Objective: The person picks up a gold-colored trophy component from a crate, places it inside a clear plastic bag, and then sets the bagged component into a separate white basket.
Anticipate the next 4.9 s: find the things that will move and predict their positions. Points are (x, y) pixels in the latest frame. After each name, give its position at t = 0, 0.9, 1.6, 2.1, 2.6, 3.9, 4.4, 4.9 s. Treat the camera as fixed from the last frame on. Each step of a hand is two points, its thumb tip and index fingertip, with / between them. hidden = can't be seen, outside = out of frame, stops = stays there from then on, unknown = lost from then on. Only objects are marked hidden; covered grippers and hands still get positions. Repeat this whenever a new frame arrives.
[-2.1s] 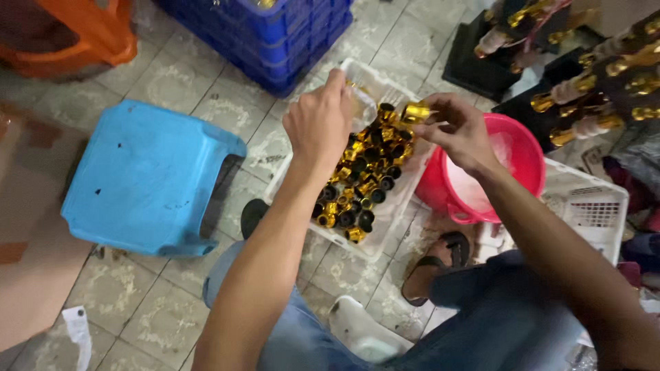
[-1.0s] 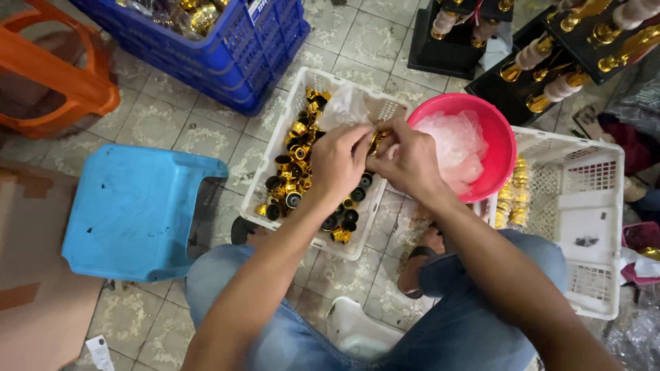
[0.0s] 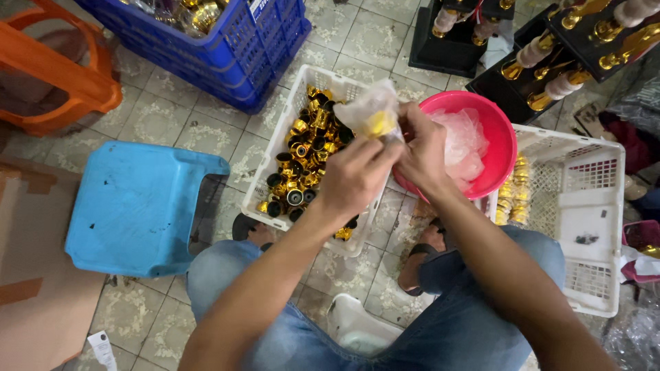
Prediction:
gold trophy component: (379, 123) (380, 131) (347, 134) (357, 143) (359, 135) (578, 224) (517, 232) (517, 222)
clear plastic bag: (371, 111) (386, 140) (369, 141) (376, 132) (360, 138) (578, 224) (517, 232) (517, 222)
left hand: (392, 147)/(407, 143) (382, 143)/(363, 116) (362, 154)/(359, 123) (377, 157)/(373, 128) (351, 142)/(353, 118) unknown
right hand: (383, 128)/(390, 124) (382, 139)/(388, 138) (396, 131)/(384, 122) (382, 130)/(392, 120) (365, 148)/(371, 132) (554, 219)/(569, 243) (500, 232)/(508, 236) (497, 222)/(513, 231)

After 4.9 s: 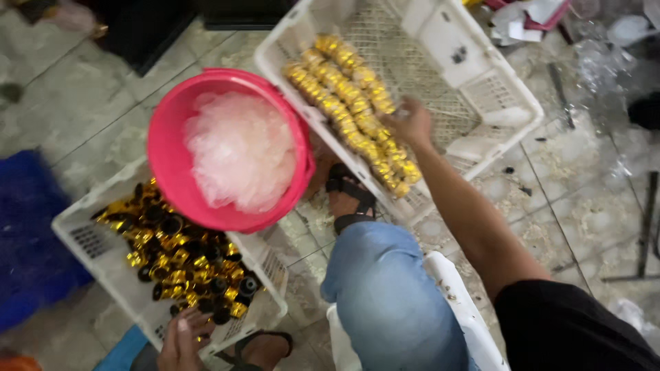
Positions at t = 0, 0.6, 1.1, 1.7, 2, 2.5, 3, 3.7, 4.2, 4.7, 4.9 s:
clear plastic bag: hidden hidden (217, 182) (99, 336) outside outside outside outside outside (52, 349) (51, 345)
gold trophy component: hidden hidden hidden hidden hidden hidden hidden hidden (14, 280) (85, 336) (58, 346)
left hand: (182, 314)/(199, 307) outside/(145, 348) outside/(140, 366) outside outside outside outside outside outside outside (68, 364)/(75, 352)
right hand: (379, 114)/(404, 98) (286, 127)/(291, 131) (210, 165)/(209, 158) (96, 271)/(95, 258) (87, 367)/(90, 363) outside/(64, 369) (54, 344)/(87, 311) (221, 251)/(220, 239) (22, 280)/(35, 270) (81, 331)/(90, 326) (54, 351)/(55, 339)

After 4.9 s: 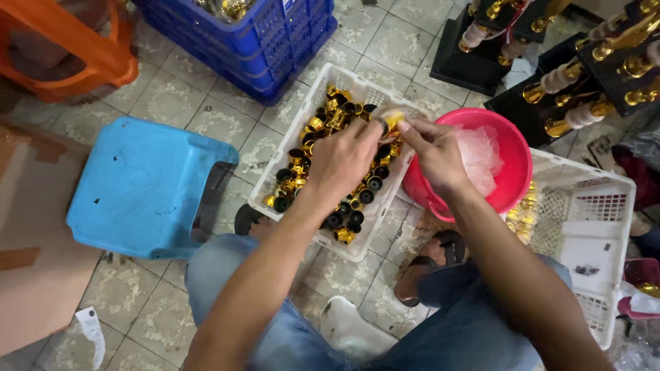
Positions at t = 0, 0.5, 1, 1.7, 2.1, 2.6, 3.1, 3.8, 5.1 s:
clear plastic bag: (392, 120) (395, 119) (407, 114) (378, 129) (375, 139) (377, 146) (390, 143) (593, 154) (511, 262)
gold trophy component: (390, 124) (380, 115) (385, 107) (372, 131) (373, 139) (375, 145) (391, 142) (592, 153) (511, 262)
left hand: (374, 134)/(380, 134) (394, 147)/(394, 156) (396, 139)/(383, 125) (395, 147)/(385, 120) (368, 148)/(372, 124) (371, 145)/(383, 140) (384, 153)/(388, 150) (415, 164)/(412, 156) (388, 144)/(369, 150)
right hand: (394, 124)/(388, 119) (394, 148)/(386, 154) (381, 154)/(383, 121) (384, 145)/(383, 142) (383, 156)/(397, 129) (382, 154)/(383, 143) (390, 173)/(385, 155) (571, 164)/(596, 132) (514, 256)/(511, 256)

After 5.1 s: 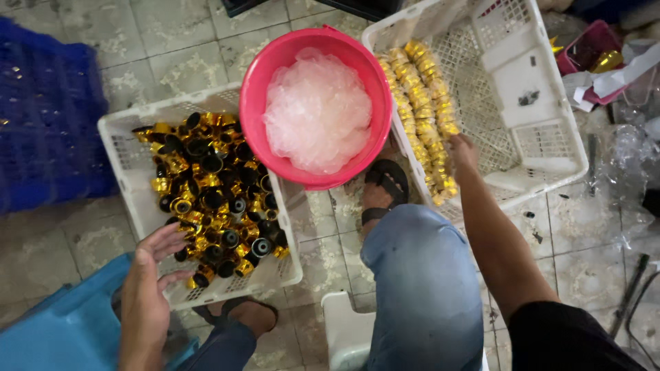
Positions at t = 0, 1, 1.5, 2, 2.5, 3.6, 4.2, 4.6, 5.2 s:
clear plastic bag: hidden (277, 78) (140, 282) (39, 303) (58, 261) (131, 230) (120, 225) (137, 220) (155, 230)
gold trophy component: hidden hidden hidden hidden (218, 147) (164, 223) (151, 227) (163, 219) (128, 242)
left hand: (143, 249)/(175, 224) (143, 287)/(163, 268) (142, 282)/(125, 284) (32, 331)/(13, 319) (49, 278)/(55, 280) (136, 248)/(139, 241) (165, 250)/(167, 235) (185, 249)/(190, 240) (162, 294)/(145, 290)
right hand: (452, 135)/(452, 134) (284, 90)/(278, 82) (139, 279)/(145, 269) (221, 164)/(221, 150) (210, 159)/(221, 151) (179, 222)/(175, 216) (169, 243)/(155, 238) (202, 240)/(197, 243) (197, 231)/(197, 215)

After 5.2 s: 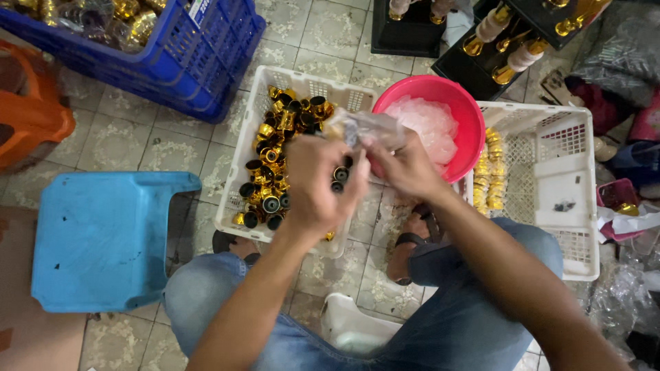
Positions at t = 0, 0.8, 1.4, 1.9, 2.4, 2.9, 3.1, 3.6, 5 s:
clear plastic bag: (363, 130) (358, 153) (345, 143) (346, 148) (354, 151) (359, 157) (379, 144) (499, 227) hidden
gold trophy component: (340, 129) (339, 159) (339, 144) (344, 148) (352, 150) (359, 157) (377, 146) (499, 227) hidden
left hand: (372, 160)/(361, 154) (356, 174)/(344, 140) (361, 158)/(350, 137) (354, 158)/(360, 134) (355, 157)/(351, 135) (329, 166)/(335, 160) (334, 155)/(331, 132) (285, 142)/(289, 147) (306, 161)/(309, 161)
right hand: (360, 153)/(365, 143) (358, 152)/(363, 120) (356, 148)/(361, 137) (349, 168)/(344, 150) (361, 157)/(347, 130) (367, 186)/(353, 155) (373, 169)/(372, 116) (494, 224)/(495, 234) (410, 157)/(414, 152)

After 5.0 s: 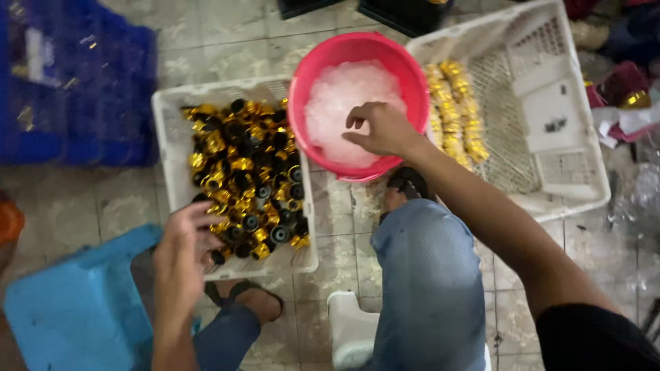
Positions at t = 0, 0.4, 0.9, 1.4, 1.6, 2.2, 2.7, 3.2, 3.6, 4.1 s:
clear plastic bag: hidden hidden (219, 192) (199, 203) (202, 199) (199, 211) (179, 229) (132, 229) (105, 245) (139, 208)
left hand: (183, 222)/(209, 204) (217, 228)/(208, 213) (209, 232)/(201, 210) (140, 209)/(174, 223) (139, 218)/(172, 215) (234, 231)/(199, 226) (158, 241)/(164, 253) (103, 258)/(73, 261) (96, 261)/(57, 252) (141, 226)/(100, 217)
right hand: (344, 136)/(348, 126) (330, 110)/(331, 106) (261, 175)/(248, 179) (245, 175)/(252, 186) (250, 190)/(234, 153) (226, 200)/(233, 206) (195, 216)/(207, 218) (175, 206)/(184, 203) (280, 232)/(279, 211) (279, 195)/(268, 174)

